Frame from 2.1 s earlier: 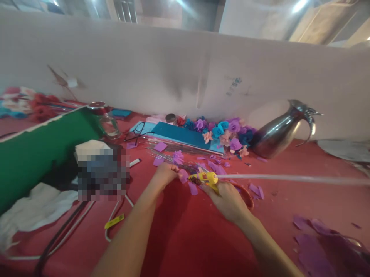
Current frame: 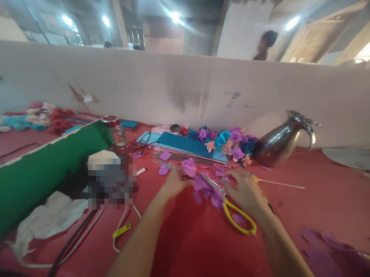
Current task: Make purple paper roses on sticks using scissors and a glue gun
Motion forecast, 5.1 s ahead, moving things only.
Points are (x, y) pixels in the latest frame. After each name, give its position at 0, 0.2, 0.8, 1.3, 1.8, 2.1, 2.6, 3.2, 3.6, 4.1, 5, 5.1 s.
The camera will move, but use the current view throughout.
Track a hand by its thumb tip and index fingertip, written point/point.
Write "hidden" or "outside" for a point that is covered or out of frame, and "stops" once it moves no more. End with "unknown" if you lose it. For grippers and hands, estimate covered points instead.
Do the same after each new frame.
purple paper rose on a stick: (189, 167) (192, 171) (189, 164) (178, 161) (183, 170) (185, 171) (189, 168) (186, 162) (186, 164) (191, 167) (189, 171) (189, 173)
purple paper petal: (199, 183) (203, 180) (213, 171) (202, 161) (199, 163) (199, 162) (198, 164) hidden hidden hidden hidden hidden
left hand: (196, 183)/(194, 182) (199, 184)/(197, 183) (192, 168)/(190, 175) (187, 167)/(185, 176) (190, 174)/(192, 167) (188, 172)/(188, 165) (194, 173)/(191, 165) (190, 168)/(186, 166) (193, 172)/(188, 173) (195, 176)/(190, 177) (194, 179)/(194, 173) (194, 178)/(194, 174)
right hand: (226, 180)/(225, 179) (204, 184)/(200, 184) (216, 172)/(217, 178) (205, 163)/(202, 164) (200, 166)/(195, 163) (200, 166)/(195, 162) (197, 167)/(193, 162) (194, 173)/(197, 162) (195, 169)/(194, 167) (196, 174)/(195, 174) (192, 179)/(190, 178) (191, 180)/(189, 180)

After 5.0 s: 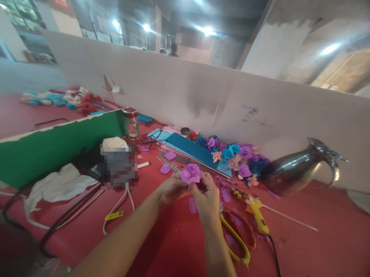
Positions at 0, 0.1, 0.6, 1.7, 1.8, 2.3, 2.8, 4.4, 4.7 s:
purple paper rose on a stick: (191, 174) (190, 175) (188, 173) (186, 168) (188, 167) (191, 162) (186, 166) (174, 157) (177, 164)
left hand: (194, 182)/(195, 177) (194, 182)/(195, 178) (194, 179)/(194, 176) (189, 175)/(191, 168) (190, 173)/(190, 168) (189, 169)/(187, 169) (188, 172)/(188, 171) (178, 165)/(175, 163) (184, 170)/(180, 167)
right hand: (191, 182)/(190, 181) (191, 183)/(188, 183) (189, 182)/(187, 180) (194, 183)/(190, 175) (196, 182)/(194, 174) (197, 179)/(196, 172) (199, 174)/(195, 173) (240, 235)/(233, 217) (203, 180)/(195, 180)

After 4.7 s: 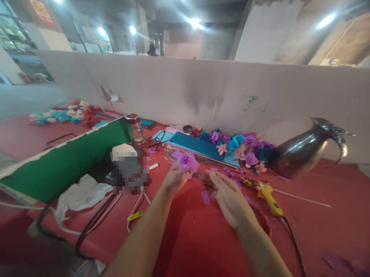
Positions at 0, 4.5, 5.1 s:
purple paper rose on a stick: (186, 161) (193, 162) (192, 160)
left hand: (194, 166)/(189, 164) (200, 161)/(198, 156) (196, 159)/(195, 153)
right hand: (213, 172)/(205, 174) (220, 199)/(213, 208) (217, 200)/(208, 202)

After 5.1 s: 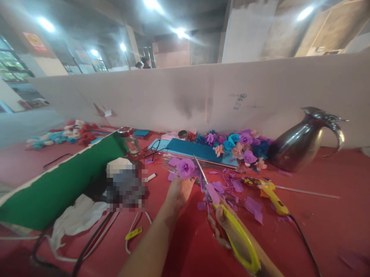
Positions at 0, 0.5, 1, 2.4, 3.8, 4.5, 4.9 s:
purple paper rose on a stick: (186, 168) (185, 168) (178, 166) (199, 174) (199, 173) (199, 170) (199, 167)
yellow-handled scissors: (225, 215) (224, 216) (228, 207) (242, 213) stops
left hand: (190, 166)/(189, 160) (191, 170)/(186, 162) (185, 169)/(178, 161) (200, 180)/(198, 173) (204, 184)/(200, 179) (203, 180)/(201, 179) (202, 182)/(199, 181)
right hand: (215, 208)/(208, 210) (215, 210)/(210, 212) (221, 203)/(221, 193) (210, 175)/(207, 175) (202, 180)/(203, 177) (207, 177)/(205, 176) (204, 178)/(202, 176)

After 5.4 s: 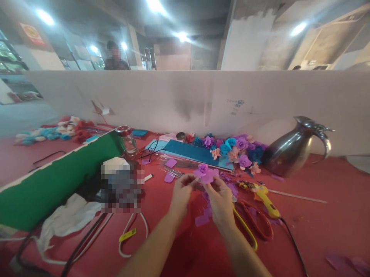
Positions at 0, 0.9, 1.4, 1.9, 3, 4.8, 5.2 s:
purple paper rose on a stick: (205, 174) (196, 176) (199, 181) (206, 184) (234, 163) (212, 183) (209, 181)
left hand: (201, 180)/(199, 181) (203, 181)/(200, 176) (202, 185)/(200, 183) (205, 187)/(205, 184) (186, 176)/(189, 180) (212, 191)/(211, 191) (208, 186)/(212, 188)

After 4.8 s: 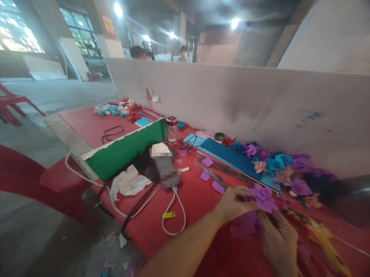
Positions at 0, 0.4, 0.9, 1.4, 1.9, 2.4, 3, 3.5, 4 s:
purple paper rose on a stick: (264, 198) (260, 195) (259, 193) (239, 176) (238, 174) (247, 180) (240, 174) (216, 159) (209, 155)
left hand: (269, 208)/(262, 206) (263, 201)/(264, 203) (261, 197)/(259, 205) (250, 187)/(245, 188) (245, 183)/(242, 184) (254, 191)/(250, 193) (244, 182)/(241, 184) (224, 166)/(220, 166) (213, 163)/(211, 166)
right hand: (260, 211)/(257, 206) (251, 208)/(248, 201) (249, 205)/(244, 200) (246, 202)/(240, 200) (252, 206)/(248, 210) (242, 206)/(239, 203) (244, 206)/(240, 206) (243, 218)/(245, 222) (244, 219)/(242, 220)

